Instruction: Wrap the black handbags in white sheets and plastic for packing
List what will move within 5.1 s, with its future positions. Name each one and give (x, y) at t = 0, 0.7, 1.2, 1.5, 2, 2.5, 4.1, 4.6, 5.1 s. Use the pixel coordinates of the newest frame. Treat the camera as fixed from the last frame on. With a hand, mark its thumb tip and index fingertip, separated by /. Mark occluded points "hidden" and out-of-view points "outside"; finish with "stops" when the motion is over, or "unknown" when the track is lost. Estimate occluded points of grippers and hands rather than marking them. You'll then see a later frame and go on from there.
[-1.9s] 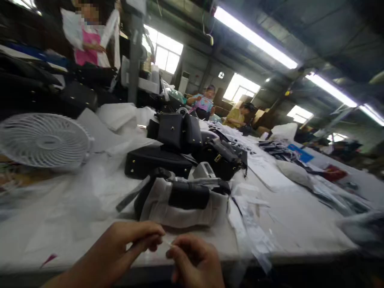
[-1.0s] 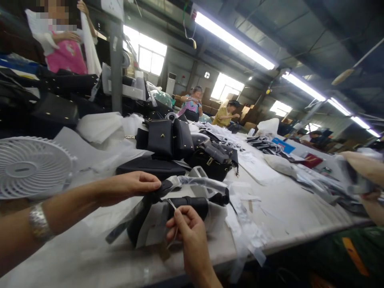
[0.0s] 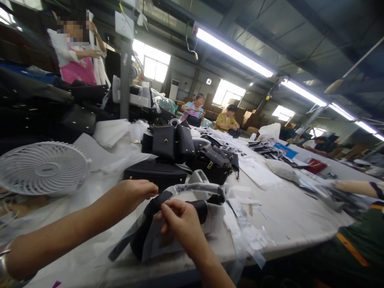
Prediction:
brown hang tag with white string: (166, 238) (173, 225) (171, 228) (175, 226) (176, 216) (169, 198) hidden hidden (110, 243)
black handbag wrapped in white sheet: (171, 224) (170, 230) (170, 230) (170, 230) (170, 230) (170, 230) (170, 230) (174, 227) (187, 234)
left hand: (153, 195)/(157, 197) (157, 185)/(157, 183) (158, 190)/(151, 165) (155, 193)/(158, 179) (157, 193)/(161, 180) (161, 198)/(161, 181) unknown
right hand: (159, 204)/(157, 210) (155, 193)/(154, 194) (158, 194)/(156, 195) (158, 209)/(156, 195) (172, 220)/(175, 201) (171, 199)/(169, 192) (189, 194)/(182, 186) (177, 206)/(172, 199) (196, 161)/(190, 162)

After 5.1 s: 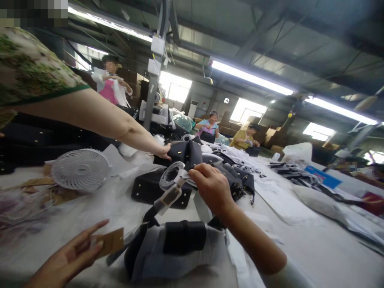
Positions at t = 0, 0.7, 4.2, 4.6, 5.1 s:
black handbag wrapped in white sheet: (174, 246) (185, 257) hidden hidden hidden
black handbag with gold clasp: (157, 189) (157, 189) (157, 189) (161, 188) (170, 171)
left hand: (99, 235)/(107, 221) (172, 211)/(166, 184) (157, 201)/(158, 197) (144, 175)/(140, 176) (146, 149)/(140, 142)
right hand: (194, 175)/(189, 175) (191, 187)/(189, 187) (204, 208)/(197, 199) (189, 181)/(183, 184) (203, 169)/(197, 171)

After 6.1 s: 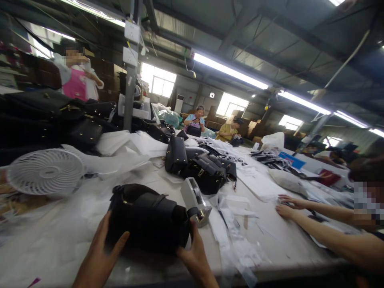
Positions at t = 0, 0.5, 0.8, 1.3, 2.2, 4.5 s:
black handbag with gold clasp: (150, 219) (152, 222) (154, 221) (145, 215) (143, 220) (145, 207)
left hand: (123, 226)/(109, 208) (138, 188)/(153, 187) (134, 225)/(130, 200) (117, 204)/(129, 185) (146, 247)/(146, 231) unknown
right hand: (177, 243)/(184, 216) (125, 273)/(132, 250) (184, 213)/(177, 205) (180, 194)/(181, 181) (159, 215)/(164, 198) (154, 207)/(158, 201)

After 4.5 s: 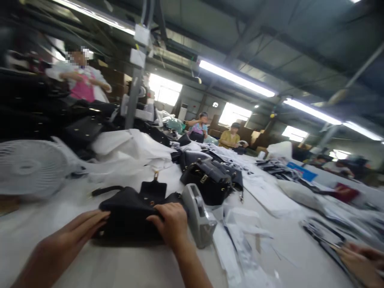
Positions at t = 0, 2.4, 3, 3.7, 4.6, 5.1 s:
black handbag with gold clasp: (135, 216) (143, 211) (136, 212) (136, 213) (135, 214) (141, 214)
right hand: (146, 217)/(152, 210) (149, 216)/(155, 209) (147, 215)/(154, 210) (148, 217)/(154, 211) (148, 217)/(154, 210) (170, 213)/(168, 202)

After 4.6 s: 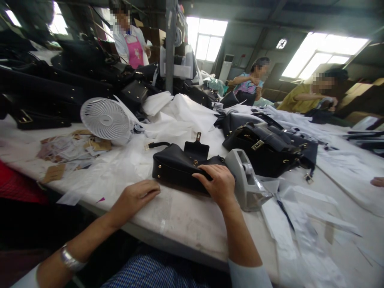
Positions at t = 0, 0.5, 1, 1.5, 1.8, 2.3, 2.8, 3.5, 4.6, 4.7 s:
black handbag with gold clasp: (182, 167) (187, 169) (178, 178) (180, 177) (181, 178) (184, 179) (183, 176) (185, 193) (185, 185) (185, 184)
right hand: (193, 172)/(198, 168) (215, 174)/(212, 163) (207, 181)/(205, 183) (213, 185)/(202, 182) (214, 187)/(203, 184) (222, 193)/(210, 183) (221, 182)/(228, 178) (234, 188)/(240, 172) (213, 212)/(199, 191) (212, 213)/(199, 190)

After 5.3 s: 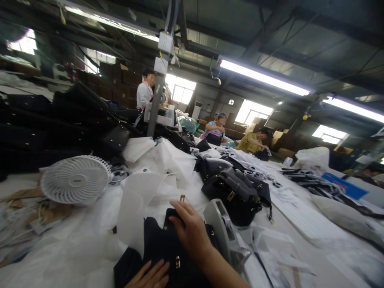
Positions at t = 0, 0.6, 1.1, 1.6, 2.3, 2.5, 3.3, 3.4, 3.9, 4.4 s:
white wrapping sheet: (135, 206) (153, 180) (162, 254) (173, 241) (170, 249) (168, 246) (168, 246) (167, 247) (166, 246) (168, 241)
right hand: (174, 218)/(168, 202) (169, 172)/(159, 160) (190, 264)/(181, 248) (188, 270)/(185, 248) outside/(190, 261) outside/(188, 266) (195, 275)/(189, 255) (194, 277)/(189, 256) (187, 273)/(179, 250) (196, 278)/(188, 259)

